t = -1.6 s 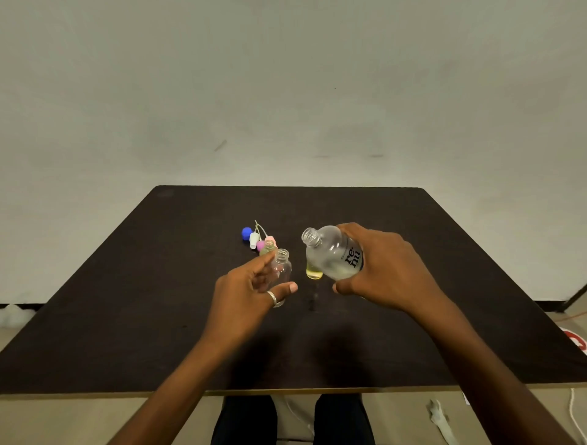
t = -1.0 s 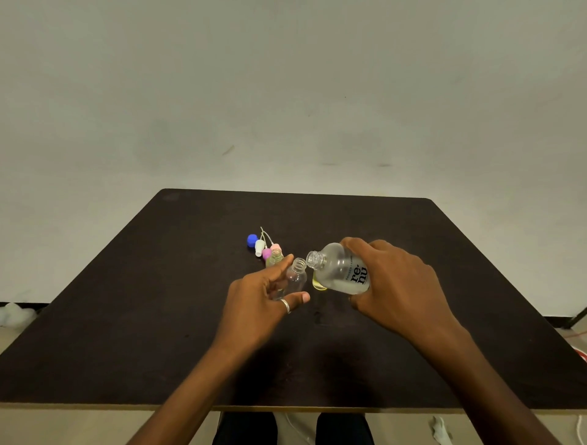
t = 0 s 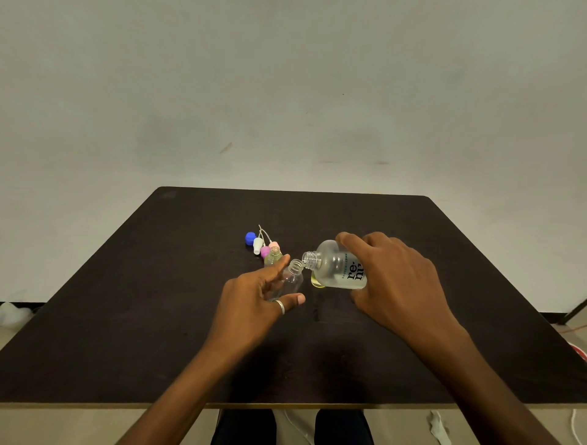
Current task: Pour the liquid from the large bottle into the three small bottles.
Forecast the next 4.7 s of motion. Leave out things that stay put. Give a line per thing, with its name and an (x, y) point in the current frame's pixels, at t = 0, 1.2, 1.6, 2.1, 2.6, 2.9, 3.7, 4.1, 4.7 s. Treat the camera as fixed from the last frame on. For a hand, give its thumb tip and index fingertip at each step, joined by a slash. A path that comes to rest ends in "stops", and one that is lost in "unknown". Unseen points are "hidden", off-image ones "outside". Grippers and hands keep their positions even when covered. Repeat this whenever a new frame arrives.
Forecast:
left hand: (302, 301)/(286, 247) (303, 302)/(290, 255) (305, 303)/(291, 256) (305, 303)/(291, 256) (306, 304)/(291, 257) stops
right hand: (347, 284)/(338, 231) (353, 283)/(340, 231) (356, 283)/(343, 230) stops

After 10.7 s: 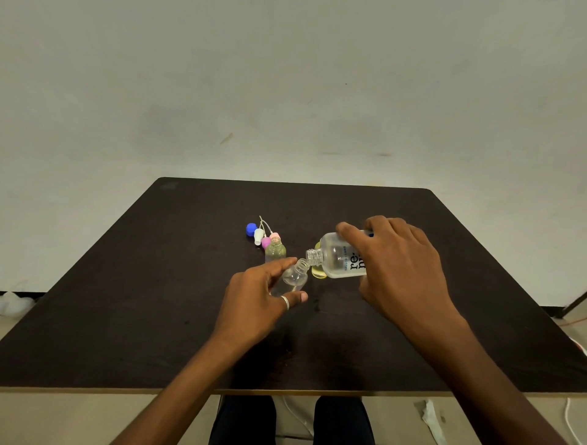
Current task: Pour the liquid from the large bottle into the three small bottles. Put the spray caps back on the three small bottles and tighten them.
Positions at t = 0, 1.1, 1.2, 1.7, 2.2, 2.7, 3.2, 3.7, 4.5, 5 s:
large clear labelled bottle: (342, 255) (342, 254) (342, 254) (342, 254) (342, 254) (343, 253) (390, 242) (406, 241) (413, 241) (413, 243)
small clear bottle: (293, 278) (294, 279) (294, 279) (295, 280) (296, 281) (296, 279) (314, 272) (359, 250) (359, 253) (356, 260)
left hand: (306, 295)/(295, 251) (307, 295)/(301, 256) (307, 296)/(301, 257) (309, 298)/(303, 259) (311, 297)/(305, 258) (312, 294)/(306, 254) (331, 286)/(324, 252) (374, 257)/(362, 240) (372, 258)/(355, 239) (376, 269)/(342, 241)
right hand: (360, 273)/(343, 220) (360, 272)/(343, 219) (361, 273)/(344, 220) (360, 269)/(342, 217) (360, 270)/(342, 217) (359, 270)/(341, 218) (370, 259)/(389, 218) (382, 252)/(409, 226) (388, 250)/(419, 227) (390, 261)/(426, 237)

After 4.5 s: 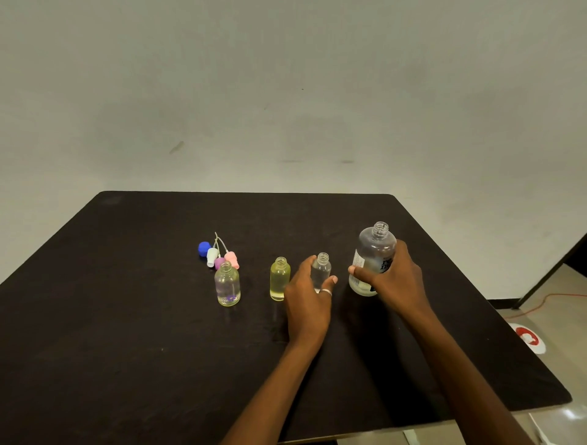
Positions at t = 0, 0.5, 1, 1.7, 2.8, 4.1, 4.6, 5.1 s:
small clear bottle: (320, 272) (307, 280) stops
small pale-tinted bottle: (227, 284) (227, 284) (227, 284) (227, 284) (216, 281) stops
white spray cap: (212, 257) (212, 257) (212, 257) (212, 257) (208, 226) (228, 249) (225, 261) (220, 269)
left hand: (333, 277)/(316, 256) (338, 289)/(302, 259) (304, 323)/(287, 296) (250, 288)/(218, 260) (242, 285)/(226, 266) (242, 287)/(227, 267) stops
right hand: (350, 268)/(380, 240) (352, 280)/(388, 250) (336, 333)/(348, 326) (220, 241)/(218, 238) (208, 233)/(203, 219) (231, 254)/(214, 253) (220, 268)/(216, 260) (199, 260)/(231, 256)

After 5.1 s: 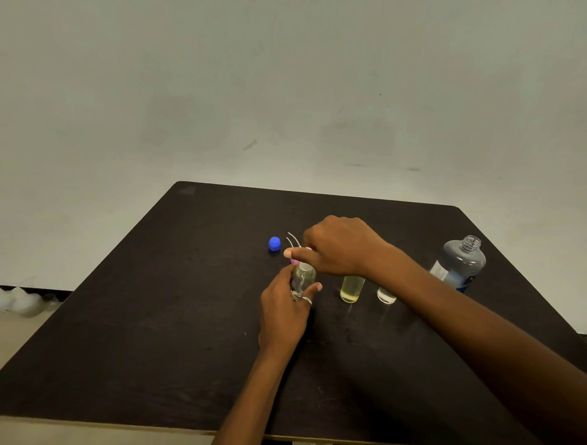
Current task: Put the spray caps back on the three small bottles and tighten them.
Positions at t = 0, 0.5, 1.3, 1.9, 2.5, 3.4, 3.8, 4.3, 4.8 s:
purple spray cap: (294, 261) (294, 261) (294, 261) (294, 261) (294, 261) hidden hidden (333, 210) (392, 213)
left hand: (319, 284)/(306, 268) (321, 284)/(307, 267) (321, 285)/(307, 268) (313, 290)/(306, 277) (313, 290)/(305, 272) (315, 283)/(291, 258) (316, 284)/(287, 257) (317, 285)/(276, 257) (375, 298)/(340, 261)
right hand: (289, 255)/(314, 254) (291, 260)/(316, 252) (299, 259)/(313, 254) (299, 246)/(319, 258) (299, 260)/(313, 260) (305, 259)/(292, 245) (298, 263)/(290, 257) (333, 218)/(318, 212) (384, 224)/(375, 217)

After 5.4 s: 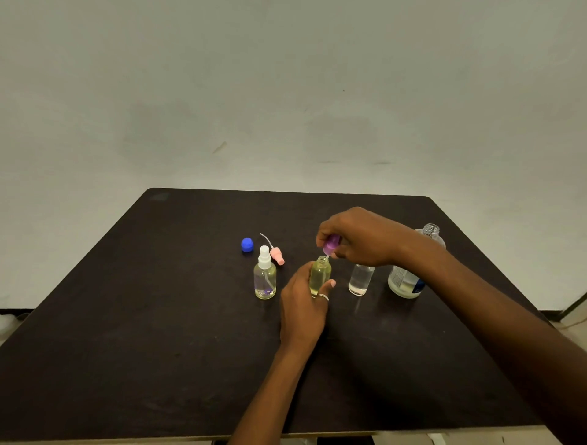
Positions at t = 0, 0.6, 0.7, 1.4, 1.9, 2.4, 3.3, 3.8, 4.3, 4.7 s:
purple spray cap: (332, 245) (321, 254) (320, 253) (318, 250) (316, 255) (316, 253) (314, 250) (313, 251) (314, 256) (314, 256)
left hand: (333, 281)/(325, 265) (327, 283)/(321, 268) (327, 282)/(321, 268) (324, 281)/(318, 272) (325, 281)/(321, 266) (324, 280)/(319, 268) (319, 281)/(316, 263) (324, 293)/(314, 271) (310, 309)/(300, 293) (311, 307)/(300, 298)
right hand: (332, 251)/(320, 247) (323, 259)/(308, 253) (321, 258)/(307, 255) (297, 257)/(330, 257) (315, 263)/(308, 257) (300, 257)/(324, 254) (299, 247)/(321, 253) (297, 250)/(322, 258) (290, 236)/(288, 235) (281, 257)/(265, 247)

